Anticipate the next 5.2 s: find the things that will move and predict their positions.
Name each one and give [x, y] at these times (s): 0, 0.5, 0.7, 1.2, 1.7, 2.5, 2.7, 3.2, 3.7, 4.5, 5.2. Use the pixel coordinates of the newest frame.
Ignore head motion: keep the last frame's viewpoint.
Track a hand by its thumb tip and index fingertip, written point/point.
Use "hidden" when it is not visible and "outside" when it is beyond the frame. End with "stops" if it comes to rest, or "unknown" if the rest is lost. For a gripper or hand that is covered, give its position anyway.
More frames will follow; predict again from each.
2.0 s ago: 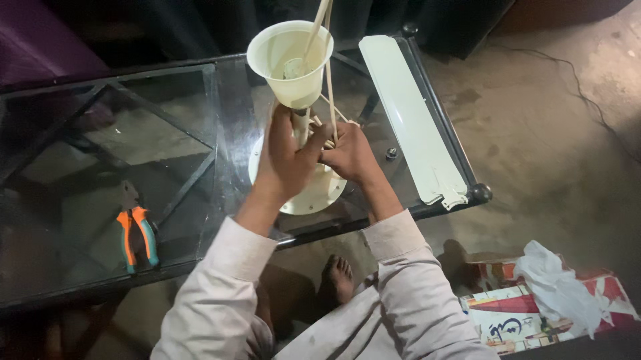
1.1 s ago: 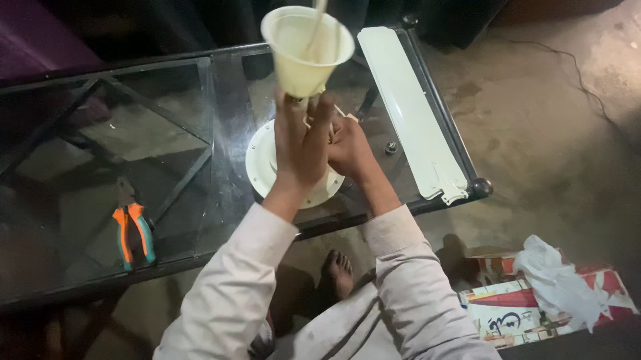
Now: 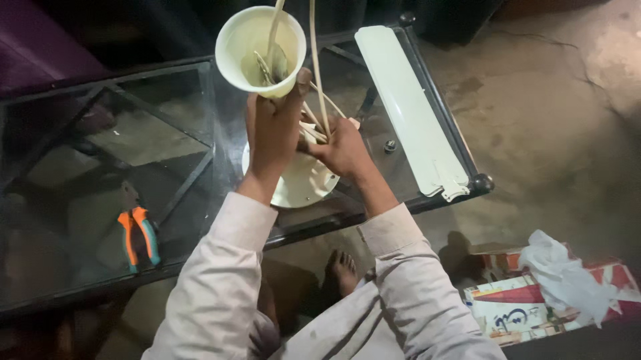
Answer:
cream plastic canopy cup: [261, 52] [278, 68] [274, 65] [289, 57] [292, 54] [263, 58] [267, 58] [266, 56] [272, 52] [302, 65] [295, 49]
cream power cord with plug: [319, 122] [325, 118] [322, 118] [322, 123] [323, 123] [316, 119] [317, 121] [316, 120] [335, 106] [318, 119] [328, 112]
left hand: [304, 80]/[302, 85] [304, 90]/[305, 94] [302, 87]/[304, 87] [324, 88]/[321, 86] [329, 87]/[325, 92] [307, 72]/[308, 78] [314, 78]/[308, 90] [313, 93]/[307, 92] [293, 151]/[285, 113] [293, 159]/[272, 131] [292, 157]/[272, 125]
right hand: [300, 149]/[305, 133] [298, 138]/[304, 140] [302, 139]/[301, 136] [293, 145]/[296, 131] [294, 144]/[296, 129] [290, 142]/[293, 129] [287, 147]/[291, 130] [289, 147]/[296, 130] [320, 108]/[324, 97] [313, 130]/[311, 111] [351, 149]/[354, 132]

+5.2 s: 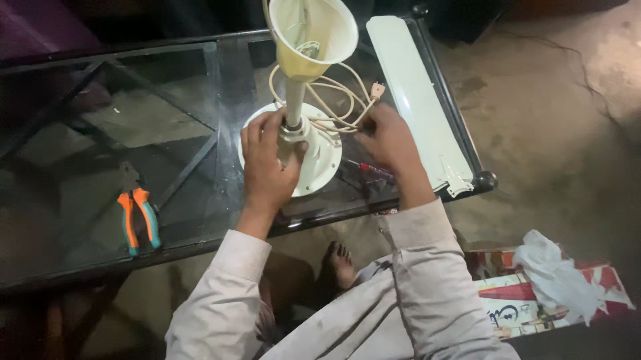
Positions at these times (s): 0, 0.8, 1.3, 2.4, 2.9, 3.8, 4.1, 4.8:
red and purple screwdriver: [367, 168] [361, 160] [333, 156] stops
right hand: [358, 142]/[362, 125] [346, 163]/[349, 142] [336, 168]/[328, 147] [331, 173]/[337, 152] [336, 159]/[339, 145] [338, 169]/[335, 145] [336, 165]/[332, 146] [331, 171]/[343, 153]

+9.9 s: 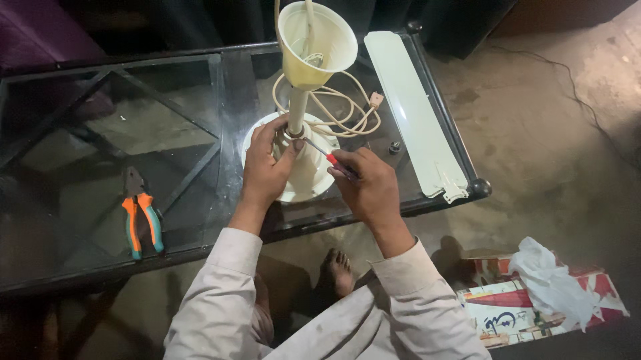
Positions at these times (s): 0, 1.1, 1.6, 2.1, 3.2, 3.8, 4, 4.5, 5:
cream plastic canopy cup: [316, 44] [316, 43] [312, 41] [314, 49] [298, 47] stops
red and purple screwdriver: [333, 159] [327, 163] [324, 163] [361, 137] [332, 147] [338, 144] stops
left hand: [303, 142]/[290, 117] [300, 142]/[290, 118] [300, 142]/[290, 117] [316, 139]/[274, 93] [346, 60]/[304, 42] [348, 62]/[306, 43] [348, 63]/[305, 42] [349, 64]/[302, 38] [347, 68]/[305, 43]
right hand: [329, 171]/[334, 155] [326, 167]/[323, 167] [329, 163]/[319, 171] [360, 141]/[351, 138] [332, 150]/[326, 149] [338, 149]/[331, 150] stops

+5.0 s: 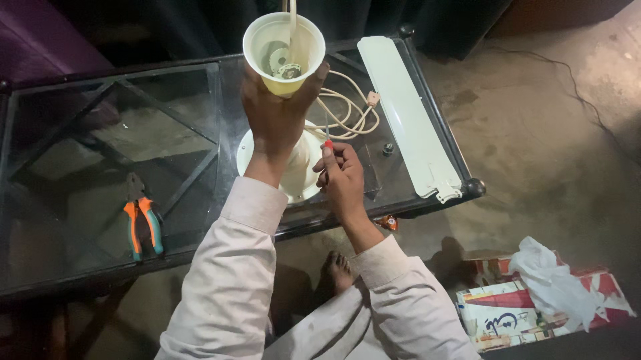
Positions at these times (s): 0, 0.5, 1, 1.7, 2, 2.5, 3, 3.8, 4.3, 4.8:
cream plastic canopy cup: [284, 53] [284, 54] [289, 55] [277, 100] [280, 107] [279, 112] [296, 128] [289, 129] [294, 129] [297, 127]
red and purple screwdriver: [329, 145] [324, 147] [317, 134] [314, 130] [318, 132] [330, 132] [353, 130] [358, 164] [362, 171] [361, 172]
left hand: [327, 71]/[286, 49] [324, 75]/[303, 58] [324, 78]/[297, 58] [308, 119]/[283, 97] [309, 124]/[281, 105] [310, 139]/[278, 108] [311, 92]/[291, 40] [304, 82]/[307, 61] [300, 71]/[304, 69] [320, 71]/[309, 47]
right hand: [328, 149]/[323, 151] [318, 150]/[322, 147] [295, 139]/[299, 127] [297, 137]/[297, 132] [293, 142]/[300, 127] [311, 142]/[312, 119] [331, 131]/[333, 113] [357, 170]/[365, 157] [350, 180]/[368, 160] [382, 149]/[390, 138]

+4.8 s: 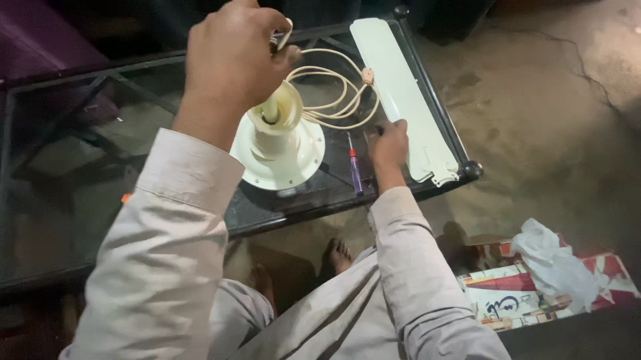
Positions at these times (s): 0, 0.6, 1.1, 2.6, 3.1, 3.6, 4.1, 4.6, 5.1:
white ceiling fan motor with downrod: [278, 148] [255, 141] stops
cream plastic canopy cup: [276, 110] [266, 99] stops
black rubber roller with bolt: [382, 131] [286, 141] [269, 144] [267, 138] [266, 138] stops
left hand: [295, 51]/[283, 26] [285, 158]/[276, 123] [271, 159]/[265, 128] [271, 152]/[257, 134] stops
right hand: [374, 134]/[382, 123] [297, 149]/[303, 123] [290, 128]/[290, 143] [284, 128]/[281, 132] [282, 130]/[283, 130] [285, 134]/[279, 131] [285, 133]/[279, 130] [287, 133]/[286, 139] [284, 131]/[279, 128]

